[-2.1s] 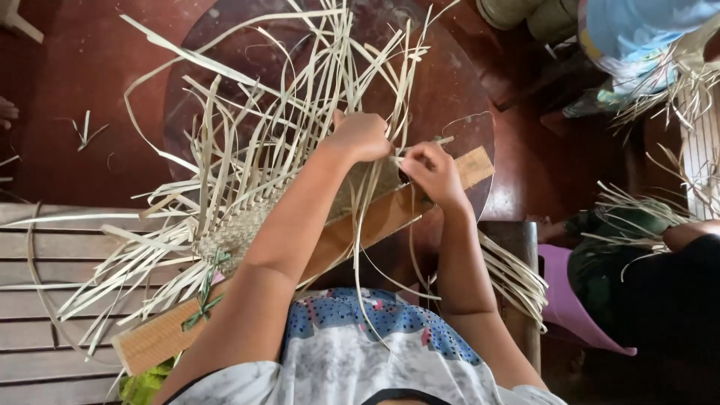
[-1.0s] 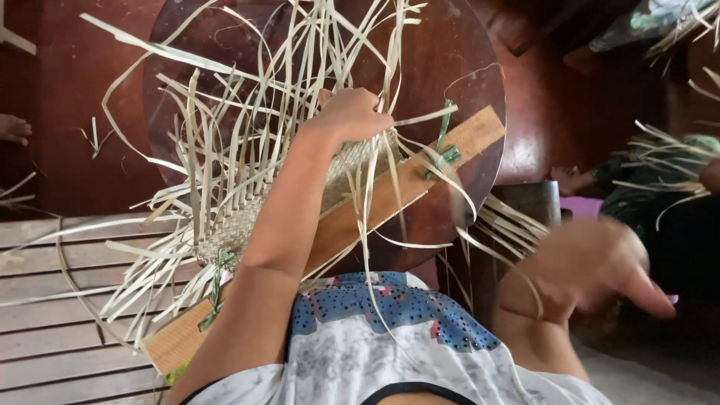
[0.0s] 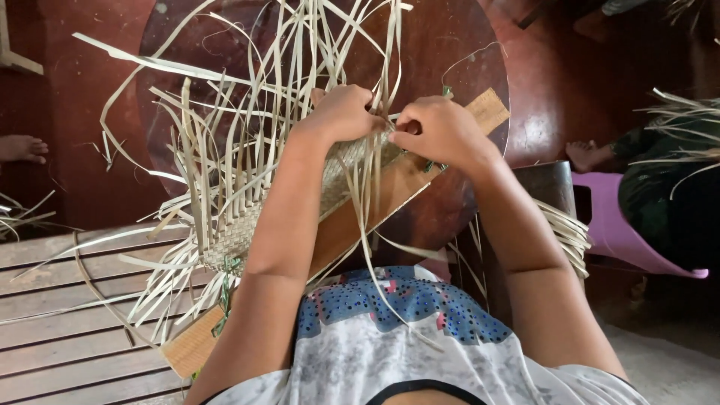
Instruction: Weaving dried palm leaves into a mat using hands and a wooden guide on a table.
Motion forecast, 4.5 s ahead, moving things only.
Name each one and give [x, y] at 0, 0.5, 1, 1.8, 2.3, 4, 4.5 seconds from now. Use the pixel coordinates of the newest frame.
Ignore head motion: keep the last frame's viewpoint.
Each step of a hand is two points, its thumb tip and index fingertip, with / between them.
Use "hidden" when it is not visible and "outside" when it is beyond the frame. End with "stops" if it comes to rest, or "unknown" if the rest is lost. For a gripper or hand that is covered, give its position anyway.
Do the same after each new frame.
partly woven palm leaf mat: [288, 197] [288, 195] [291, 192] [315, 195] [320, 191] [327, 182] [315, 181]
left hand: [386, 127]/[369, 131] [386, 124]/[365, 129] [382, 119]/[370, 128] [400, 120]/[401, 127] [376, 110]/[375, 111] [398, 111]/[385, 90] [362, 105]/[362, 104]
right hand: [393, 138]/[402, 130] [404, 118]/[414, 136] [441, 88]/[433, 89] [397, 120]/[397, 118] [396, 116]/[397, 116] [402, 117]/[410, 124] [405, 115]/[401, 119]

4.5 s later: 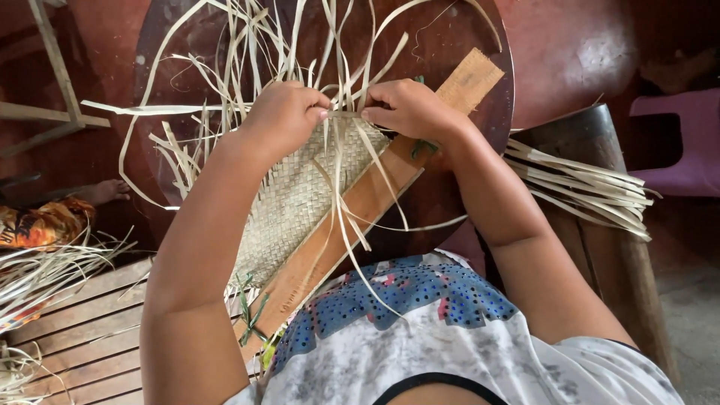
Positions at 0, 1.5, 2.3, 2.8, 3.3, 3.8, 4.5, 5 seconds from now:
left hand: [322, 113]/[323, 111] [331, 118]/[328, 120] [325, 114]/[325, 123] [330, 116]/[328, 125] [335, 118]/[333, 117] [327, 127]/[331, 133] [337, 116]/[332, 132] [336, 119]/[328, 134]
right hand: [366, 113]/[366, 117] [341, 99]/[362, 120] [334, 148]/[332, 145] [342, 148]/[351, 148] [349, 128]/[344, 147] [381, 34]/[363, 53] [332, 150]/[352, 145] [354, 136]/[359, 141]

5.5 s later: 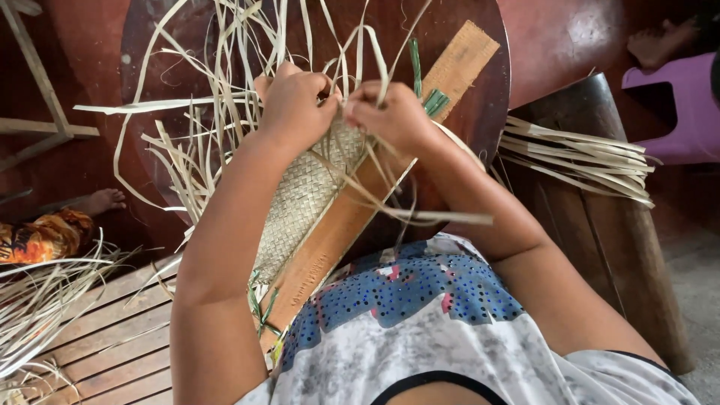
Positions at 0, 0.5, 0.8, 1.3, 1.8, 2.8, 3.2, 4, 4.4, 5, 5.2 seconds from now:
left hand: [341, 102]/[329, 111] [344, 101]/[332, 121] [351, 103]/[335, 113] [337, 101]/[333, 110] [346, 100]/[329, 111] [365, 103]/[352, 97] [357, 107]/[336, 94] [344, 99]/[330, 120] [360, 118]/[346, 116] [347, 119]/[341, 126] [352, 116]/[343, 126]
right hand: [350, 109]/[348, 119] [364, 54]/[365, 65] [350, 79]/[351, 78] [343, 130]/[354, 123] [365, 134]/[381, 126] [360, 128]/[375, 136] [367, 103]/[358, 108] [365, 113]/[366, 114] [370, 109]/[379, 91] [364, 105]/[366, 65] [369, 110]/[362, 79]

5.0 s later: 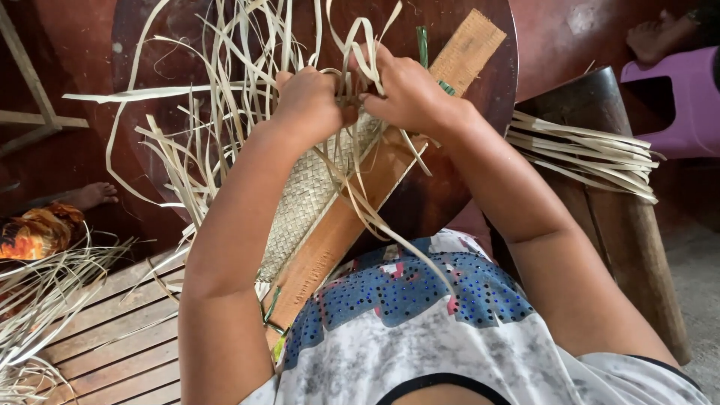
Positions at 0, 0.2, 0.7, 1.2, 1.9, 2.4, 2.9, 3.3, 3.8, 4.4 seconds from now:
left hand: [352, 113]/[346, 120] [356, 110]/[347, 120] [365, 105]/[342, 114] [355, 101]/[350, 108] [358, 101]/[355, 104] [360, 92]/[347, 107] [360, 90]/[342, 112] [366, 95]/[346, 114] [365, 95]/[346, 112] [361, 101]/[342, 114]
right hand: [369, 99]/[372, 56] [375, 104]/[367, 71] [366, 105]/[358, 67] [360, 114]/[363, 88] [369, 42]/[381, 40] [368, 112]/[377, 89] [385, 84]/[390, 93] [365, 120]/[392, 109] [374, 112]/[397, 116] [377, 84]/[384, 103]

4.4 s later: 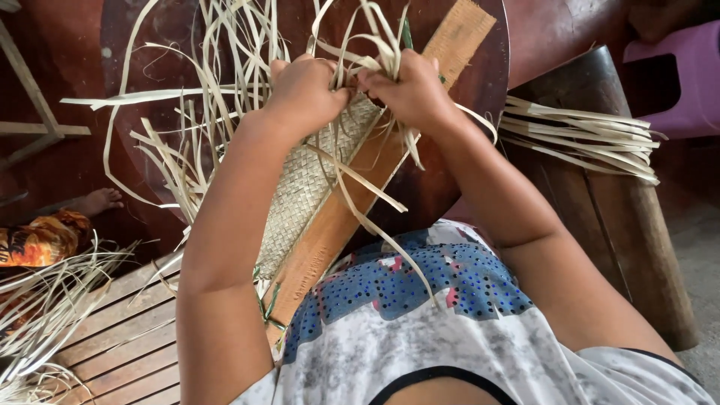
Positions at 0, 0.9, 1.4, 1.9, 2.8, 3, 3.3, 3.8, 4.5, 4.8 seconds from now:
partly woven palm leaf mat: [297, 185] [301, 181] [298, 181] [295, 180] [280, 204] [277, 200] [297, 183] [302, 176] stops
left hand: [350, 94]/[330, 108] [349, 74]/[331, 87] unknown

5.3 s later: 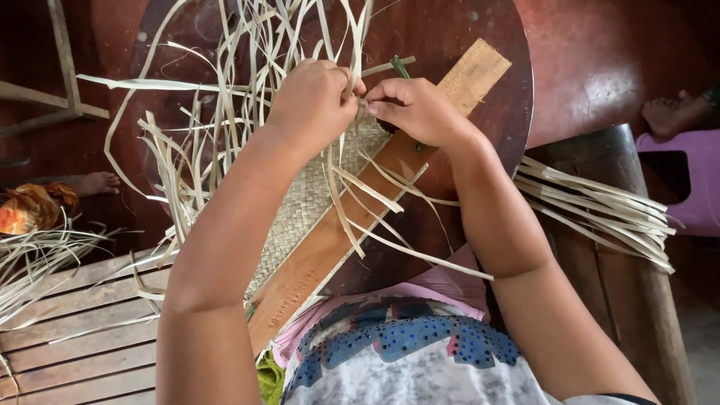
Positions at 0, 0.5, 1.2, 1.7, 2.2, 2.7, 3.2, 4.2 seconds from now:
left hand: [348, 99]/[347, 110] [350, 102]/[356, 99] [346, 100]/[350, 98] [347, 115]/[347, 115] [115, 71]/[114, 62] [351, 108]/[351, 99] [335, 110]/[323, 113] [348, 104]/[327, 100]

